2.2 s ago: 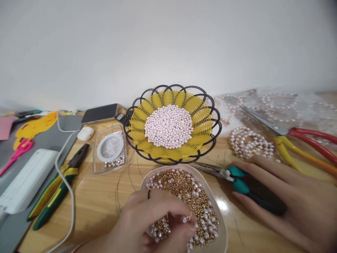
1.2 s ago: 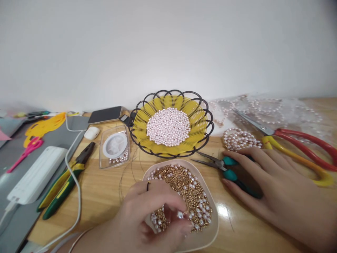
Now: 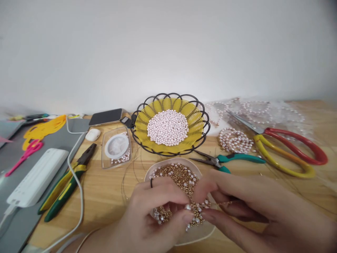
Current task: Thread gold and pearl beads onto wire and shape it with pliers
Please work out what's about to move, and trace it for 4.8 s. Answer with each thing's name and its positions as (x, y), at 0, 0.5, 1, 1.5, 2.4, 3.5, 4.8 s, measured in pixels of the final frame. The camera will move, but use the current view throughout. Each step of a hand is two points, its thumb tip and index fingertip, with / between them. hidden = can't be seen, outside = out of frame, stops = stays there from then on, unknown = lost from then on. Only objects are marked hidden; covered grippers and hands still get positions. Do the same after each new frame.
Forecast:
pearl and gold bracelet with chain: (191, 208) (199, 217) (200, 217) (200, 217) (197, 213) (200, 220) (192, 189)
left hand: (195, 211)/(193, 220) (215, 234)/(204, 229) (215, 226)/outside (212, 218)/outside (206, 218)/(199, 228) (207, 232)/(202, 237) (178, 190)/(180, 196)

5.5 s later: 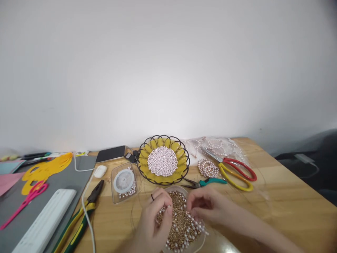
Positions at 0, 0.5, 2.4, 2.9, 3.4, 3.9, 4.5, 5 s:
pearl and gold bracelet with chain: (180, 210) (185, 217) (190, 240) hidden hidden hidden hidden hidden
left hand: (169, 202)/(170, 218) (169, 208)/(170, 224) outside (172, 218)/(171, 224) (170, 210)/(174, 213) (167, 207)/(173, 208) (167, 208)/(172, 206) (167, 209)/(171, 210)
right hand: (190, 213)/(190, 215) (200, 219)/(201, 228) outside (194, 216)/(194, 227) (188, 220)/(190, 232) (184, 228)/(185, 235) (179, 213)/(179, 212) (179, 215)/(177, 211)

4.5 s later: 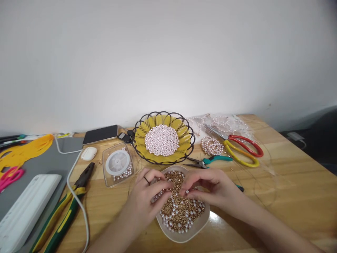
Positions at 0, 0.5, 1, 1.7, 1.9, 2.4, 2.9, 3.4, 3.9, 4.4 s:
square tray of gold and pearl beads: (181, 204) (181, 204) (181, 204) (181, 204) (181, 204) (181, 204) (181, 204) (181, 204) (186, 202) (193, 197)
left hand: (168, 189)/(174, 187) (168, 190)/(173, 191) (168, 191)/(172, 193) (169, 189)/(172, 193) (169, 190)/(172, 193) (174, 203)/(177, 199) (168, 197)/(174, 194) (127, 162)/(129, 164) (139, 164)/(140, 165) (140, 164)/(141, 165)
right hand: (184, 195)/(184, 194) (186, 198)/(183, 194) (186, 200)/(184, 195) (183, 195)/(178, 192) (182, 195)/(177, 192) (179, 197)/(174, 196) (167, 199)/(160, 210) (161, 231)/(150, 238) (163, 194)/(156, 198) (152, 187)/(154, 191)

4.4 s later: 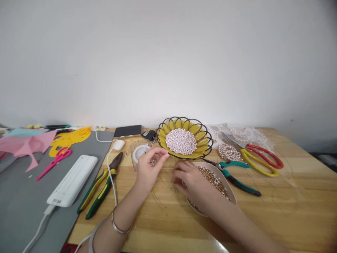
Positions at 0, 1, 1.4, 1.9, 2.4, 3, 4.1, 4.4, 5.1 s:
thin beading wire: (156, 195) (156, 195) (155, 192) (156, 191) (179, 171) (185, 165) (203, 169) (198, 168) (208, 165)
left hand: (167, 154)/(167, 155) (166, 155)/(168, 156) (165, 155)/(167, 155) (161, 152)/(160, 152) (189, 179)/(188, 187) (189, 183)/(189, 185) (191, 183)/(188, 187) (194, 182)/(184, 186) (213, 173)/(200, 176)
right hand: (171, 178)/(173, 182) (155, 191)/(156, 187) (156, 188)/(157, 183) (154, 190)/(154, 189) (192, 176)/(194, 179) (194, 178)/(192, 180) (195, 180)/(198, 186) (217, 163)/(216, 168) (250, 187)/(230, 163)

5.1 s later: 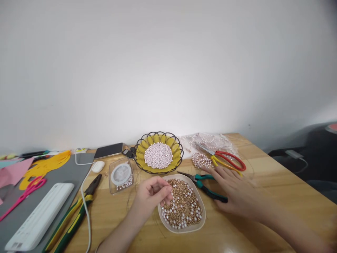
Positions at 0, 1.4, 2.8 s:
teal-handled needle-nose pliers: (201, 182) (214, 221) (219, 229)
thin beading wire: (142, 185) (144, 190) (141, 194)
left hand: (175, 187)/(169, 191) (175, 201)/(179, 210) (183, 207)/(185, 227)
right hand: (221, 194)/(202, 173) (217, 232)/(207, 209) (218, 243)/(210, 217)

